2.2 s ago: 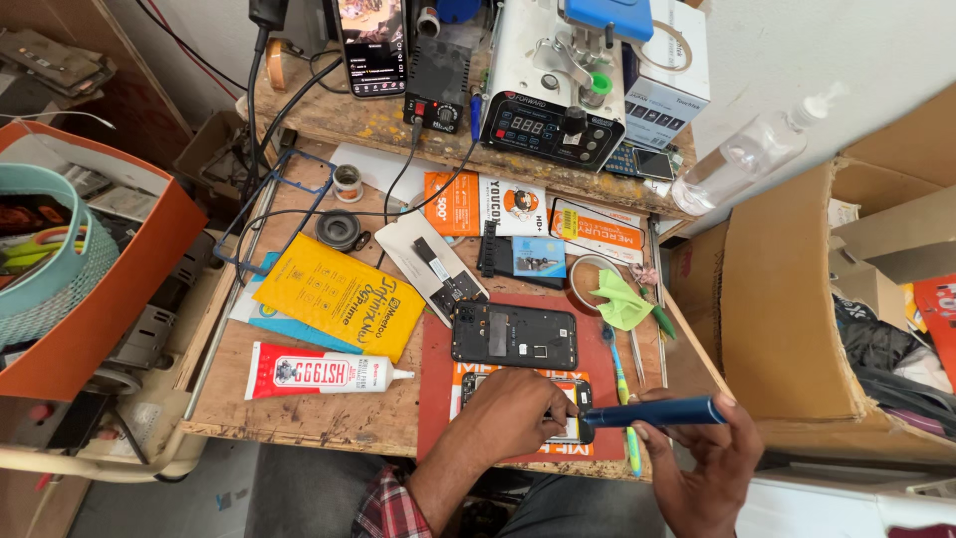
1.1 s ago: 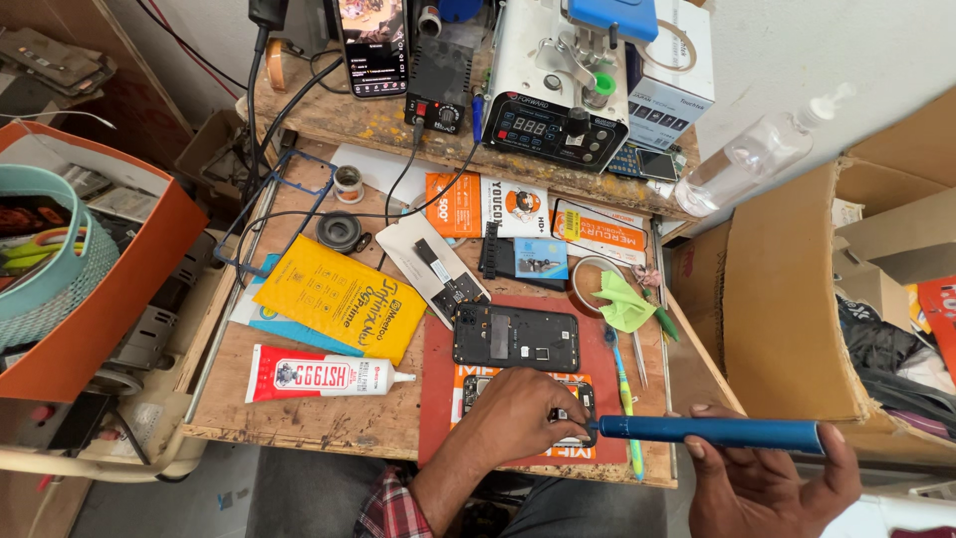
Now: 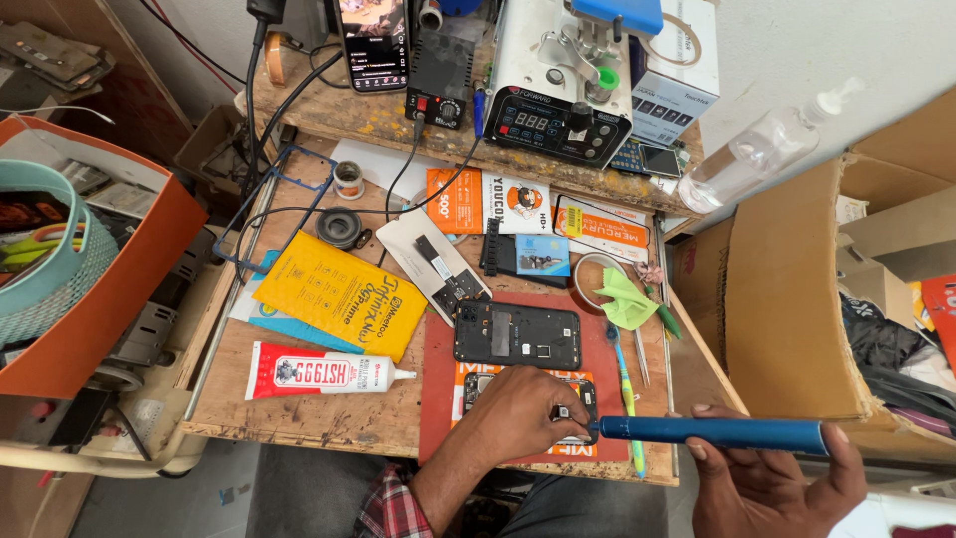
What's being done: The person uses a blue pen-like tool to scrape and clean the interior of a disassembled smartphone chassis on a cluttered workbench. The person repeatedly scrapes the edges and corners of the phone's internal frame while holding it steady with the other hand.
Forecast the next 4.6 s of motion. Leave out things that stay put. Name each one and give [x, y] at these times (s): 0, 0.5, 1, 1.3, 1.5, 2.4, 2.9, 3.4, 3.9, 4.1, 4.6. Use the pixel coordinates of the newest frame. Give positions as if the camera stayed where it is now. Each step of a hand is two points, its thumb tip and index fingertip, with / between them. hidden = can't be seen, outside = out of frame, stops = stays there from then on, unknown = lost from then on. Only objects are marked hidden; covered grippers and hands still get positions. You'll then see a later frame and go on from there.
blue pen-like screwdriver: [708, 432] [710, 433] [719, 438] [721, 443] [721, 444] [716, 450] [715, 430] [678, 422] [661, 441] stops
left hand: [589, 438]/[580, 426] [586, 434]/[584, 421] [583, 432]/[585, 421] [583, 430]/[583, 420] [581, 427]/[582, 419] [584, 431]/[583, 418] [580, 419]/[574, 413] [571, 418]/[558, 408] [571, 426]/[561, 415] [570, 422]/[561, 415] [572, 430]/[553, 423]
right hand: [704, 432]/[823, 430] [704, 434]/[824, 434] [709, 436]/[840, 445] [709, 440]/[844, 450] [706, 441]/[843, 454] [703, 450]/[823, 460] [706, 433]/[826, 423] [670, 428]/[761, 394] [647, 447]/[739, 435] [651, 447]/[740, 433] [642, 454]/[731, 444]

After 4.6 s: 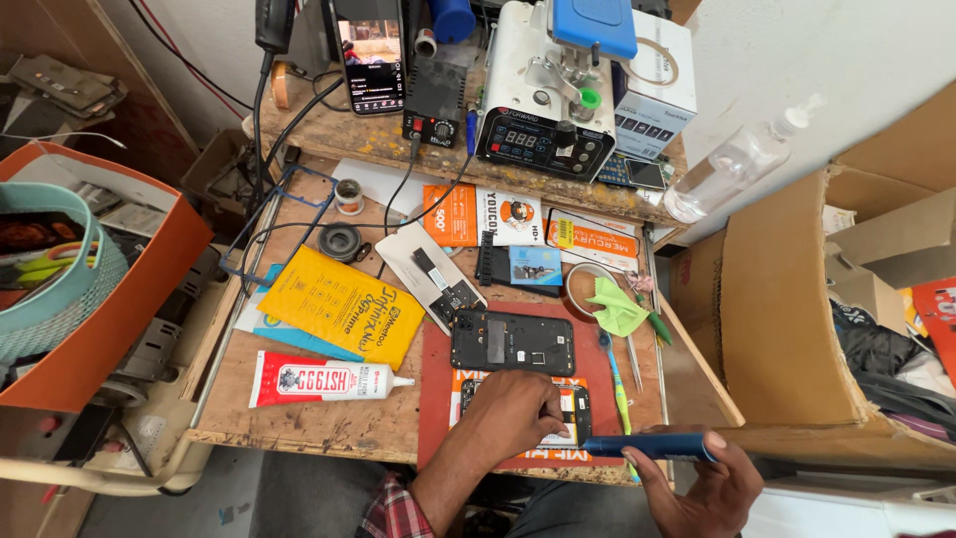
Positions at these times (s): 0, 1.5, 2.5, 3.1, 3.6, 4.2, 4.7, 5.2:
blue pen-like screwdriver: [648, 445] [698, 449] [683, 382] [657, 375] [652, 373] [691, 367] [506, 333] [533, 374]
left hand: [563, 432]/[545, 425] [593, 459]/[562, 436] [537, 411]/[522, 397] [530, 413]/[514, 400] [529, 412]/[512, 398] [478, 342]/[471, 330] [459, 374]/[452, 308] [459, 376]/[447, 309]
right hand: [631, 454]/[712, 439] [690, 450]/[784, 443] [677, 388]/[767, 366] [647, 378]/[726, 353] [641, 374]/[720, 349] [702, 368]/[771, 329] [491, 351]/[491, 340] [498, 348]/[490, 334]

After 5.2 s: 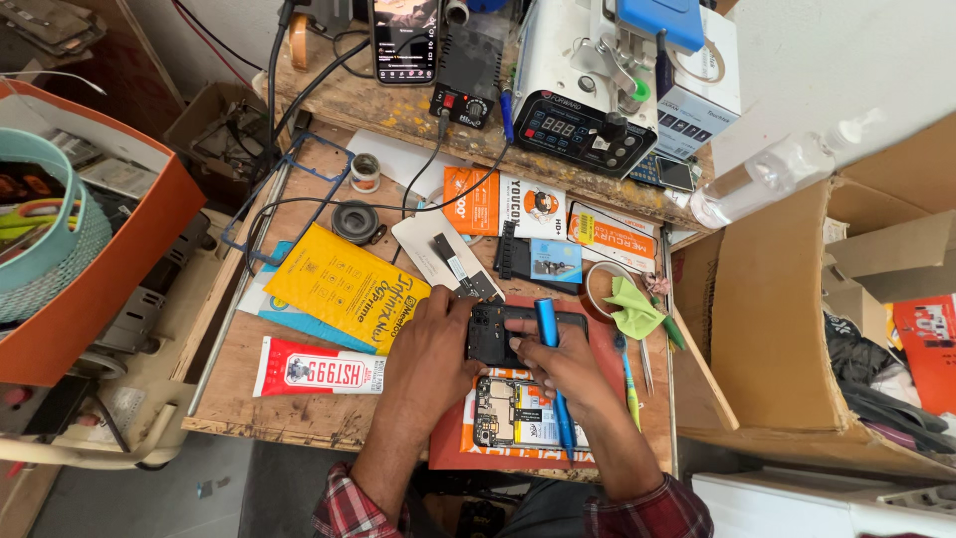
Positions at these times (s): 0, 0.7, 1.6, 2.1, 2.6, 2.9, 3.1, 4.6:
blue pen-like screwdriver: [554, 374] [547, 329] [572, 375] [602, 388] [592, 404] [604, 416] [596, 421] [531, 374]
small black motherboard cover plate: [488, 335] [492, 335] [499, 336] [547, 384] [557, 406] [573, 418] [590, 428] [528, 427]
left hand: [481, 374]/[473, 302] [483, 376]/[472, 306] [489, 372]/[484, 297] [532, 365]/[540, 350] [542, 388]/[534, 385] [534, 405]/[538, 395] [551, 414]/[554, 405] [489, 467]/[490, 381]
right hand: [520, 345]/[509, 329] [516, 342]/[515, 324] [531, 332]/[523, 324] [560, 362]/[540, 339] [549, 382]/[543, 360] [562, 385]/[546, 368] [572, 372]/[556, 370] [514, 410]/[533, 385]

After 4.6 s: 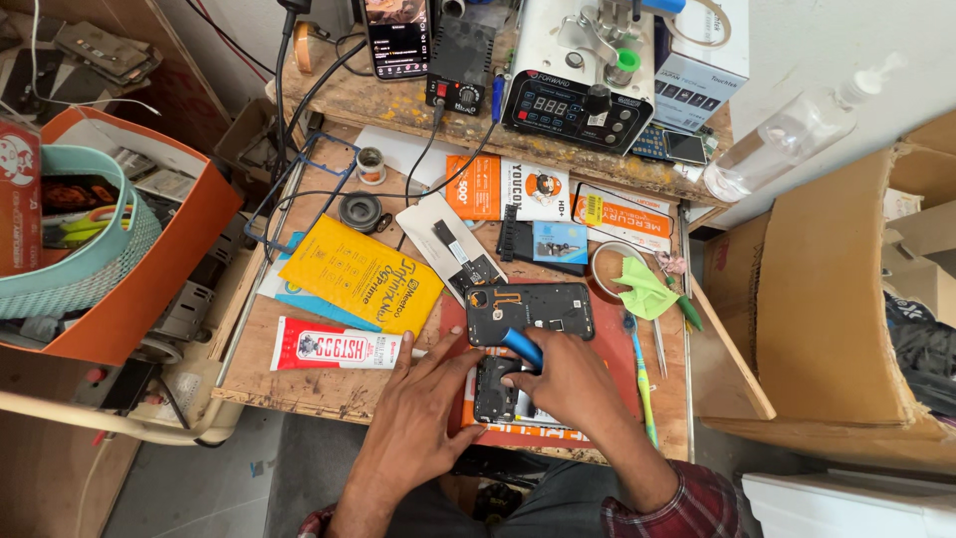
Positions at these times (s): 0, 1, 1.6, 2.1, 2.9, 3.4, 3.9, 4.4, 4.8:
blue pen-like screwdriver: [524, 348] [510, 356] [513, 357] [555, 417] [584, 418] [657, 288] [651, 289] [638, 292] [647, 302]
small black motherboard cover plate: [497, 389] [490, 390] [494, 394] [503, 385] [506, 381] [513, 383] [513, 382] [516, 383] [521, 387]
left hand: [480, 434]/[478, 352] [475, 429]/[475, 374] [473, 427]/[481, 398] [466, 441]/[485, 396] [483, 453]/[506, 386] [496, 446]/[506, 386] [502, 441]/[507, 388] [506, 439]/[518, 377] [497, 405]/[495, 351]
right hand: [507, 382]/[527, 359] [487, 393]/[510, 358] [490, 390]/[513, 356] [562, 432]/[516, 387] [587, 441]/[548, 415] [666, 278]/[790, 264] [645, 283]/[727, 262] [628, 288]/[709, 263] [648, 294]/[745, 251]

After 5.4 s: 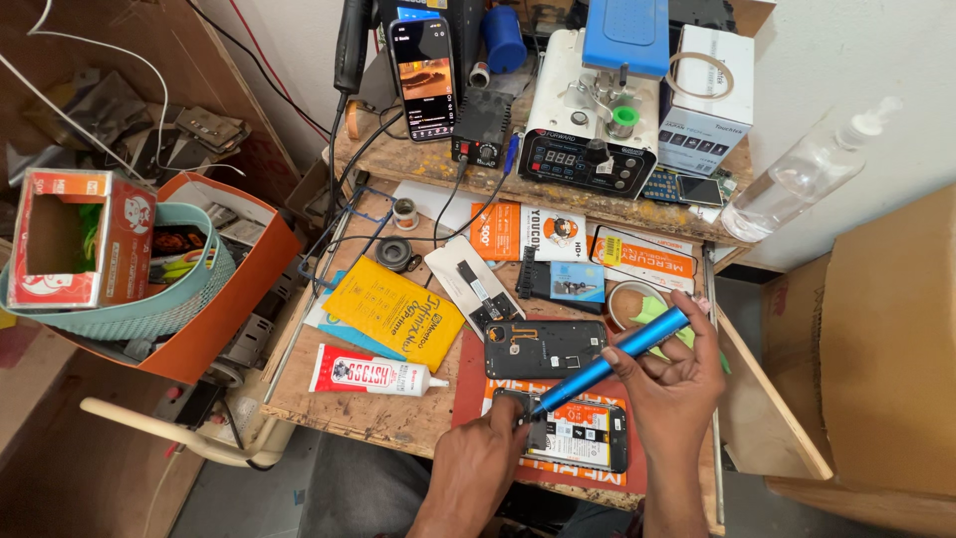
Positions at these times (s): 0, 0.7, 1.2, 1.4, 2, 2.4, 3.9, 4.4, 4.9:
blue pen-like screwdriver: [609, 363] [602, 364] [590, 371] [586, 377] [619, 361] [616, 355] [554, 362] [559, 366] [631, 330]
left hand: [526, 432]/[507, 416] [517, 426]/[505, 419] [515, 426]/[502, 420] [513, 427]/[504, 422] [516, 441]/[507, 420] [491, 455]/[503, 413] [493, 454]/[505, 410] [491, 457]/[502, 414] [492, 439]/[480, 396]
right hand: [608, 348]/[671, 294] [594, 357]/[658, 296] [579, 378]/[638, 311] [577, 386]/[627, 320] [608, 366]/[676, 308] [601, 357]/[682, 308] [532, 373]/[574, 326] [546, 384]/[577, 323] [621, 335]/[702, 305]

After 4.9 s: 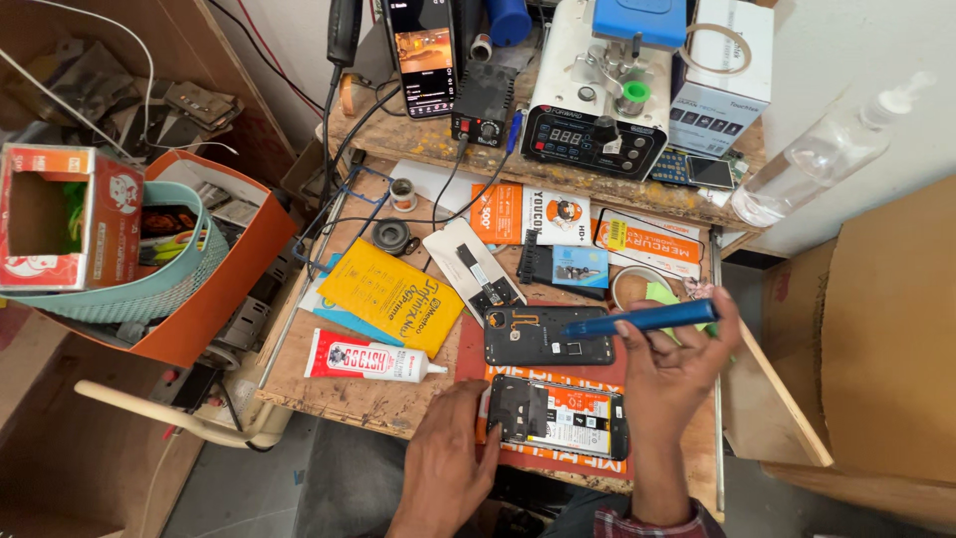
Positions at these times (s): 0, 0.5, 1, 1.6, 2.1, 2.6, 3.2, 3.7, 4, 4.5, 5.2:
blue pen-like screwdriver: [639, 320] [631, 322] [591, 347] [584, 351] [581, 353] [567, 366] [562, 370] [581, 360] [682, 322] [626, 324] [596, 338]
left hand: [493, 428]/[482, 385] [505, 442]/[489, 387] [501, 392]/[492, 385] [500, 398]/[494, 391] [504, 436]/[507, 412] [504, 435]/[507, 418] [503, 435]/[506, 418] [507, 439]/[509, 417] [524, 450]/[526, 400] [522, 449]/[525, 403] [515, 378]/[509, 354]
right hand: [629, 325]/[716, 295] [619, 323]/[705, 290] [587, 348]/[669, 292] [573, 359]/[653, 298] [562, 361]/[627, 305] [536, 380]/[594, 335] [531, 395]/[582, 344] [582, 375]/[632, 312] [671, 327]/[772, 305] [618, 330]/[688, 286] [597, 344]/[675, 289]

